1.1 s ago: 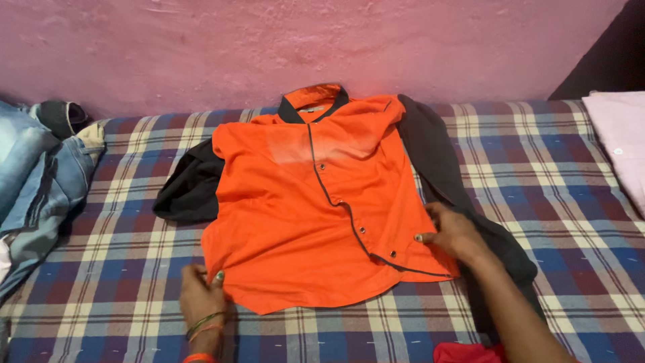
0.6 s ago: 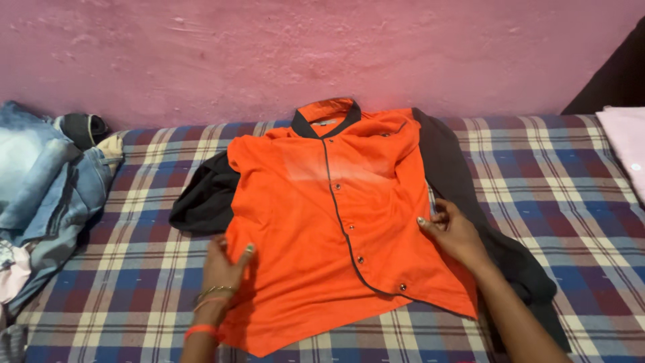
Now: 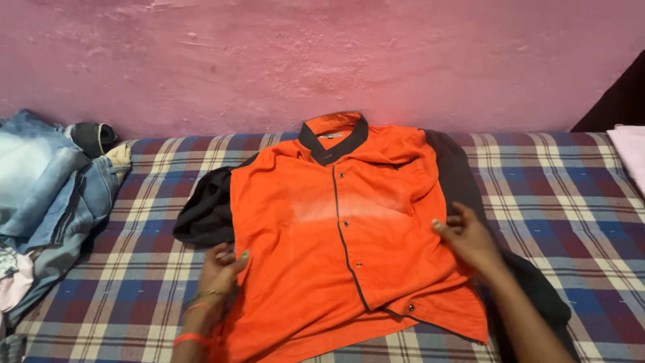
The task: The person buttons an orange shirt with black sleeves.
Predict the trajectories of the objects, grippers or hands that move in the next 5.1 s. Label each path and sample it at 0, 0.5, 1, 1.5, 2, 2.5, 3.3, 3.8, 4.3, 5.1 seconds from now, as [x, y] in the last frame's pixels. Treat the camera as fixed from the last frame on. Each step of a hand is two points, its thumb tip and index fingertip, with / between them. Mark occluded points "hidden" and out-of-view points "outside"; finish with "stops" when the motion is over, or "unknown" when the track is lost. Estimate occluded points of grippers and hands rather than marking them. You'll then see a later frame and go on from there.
orange shirt with black sleeves: [343, 240] [347, 240] [355, 249] [360, 262] [366, 272] [364, 270] [370, 268] [364, 217] hidden hidden
left hand: [246, 259]/[231, 248] [243, 280]/[243, 274] [246, 287]/[236, 282] [228, 280]/[222, 281] [219, 277]/[204, 269] [270, 232]/[268, 221] [289, 241]/[270, 226] [125, 82]/[114, 63] unknown
right hand: [435, 225]/[458, 206] [441, 248]/[449, 223] [467, 251]/[474, 223] [479, 249]/[489, 221] [493, 243]/[504, 216] [446, 202]/[443, 182] [438, 221]/[446, 200] [611, 57]/[596, 41] unknown

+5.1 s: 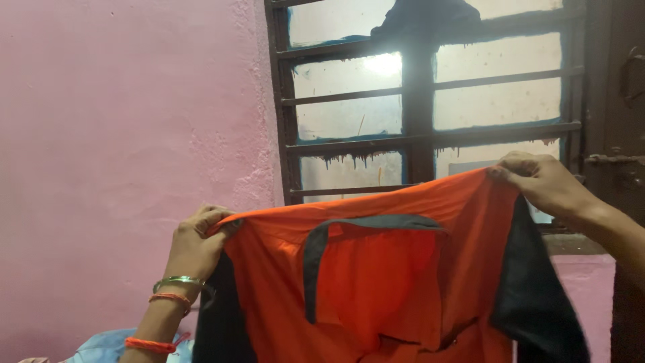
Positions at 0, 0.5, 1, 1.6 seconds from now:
orange shirt with black sleeves: [378, 287] [383, 293] [384, 297] [471, 304]
left hand: [238, 224]/[238, 220] [231, 213]/[240, 218] [235, 221]/[246, 218] [255, 244]/[252, 253]
right hand: [497, 171]/[493, 170] [491, 201]/[486, 200] [486, 192]/[486, 197] [498, 185]/[495, 192]

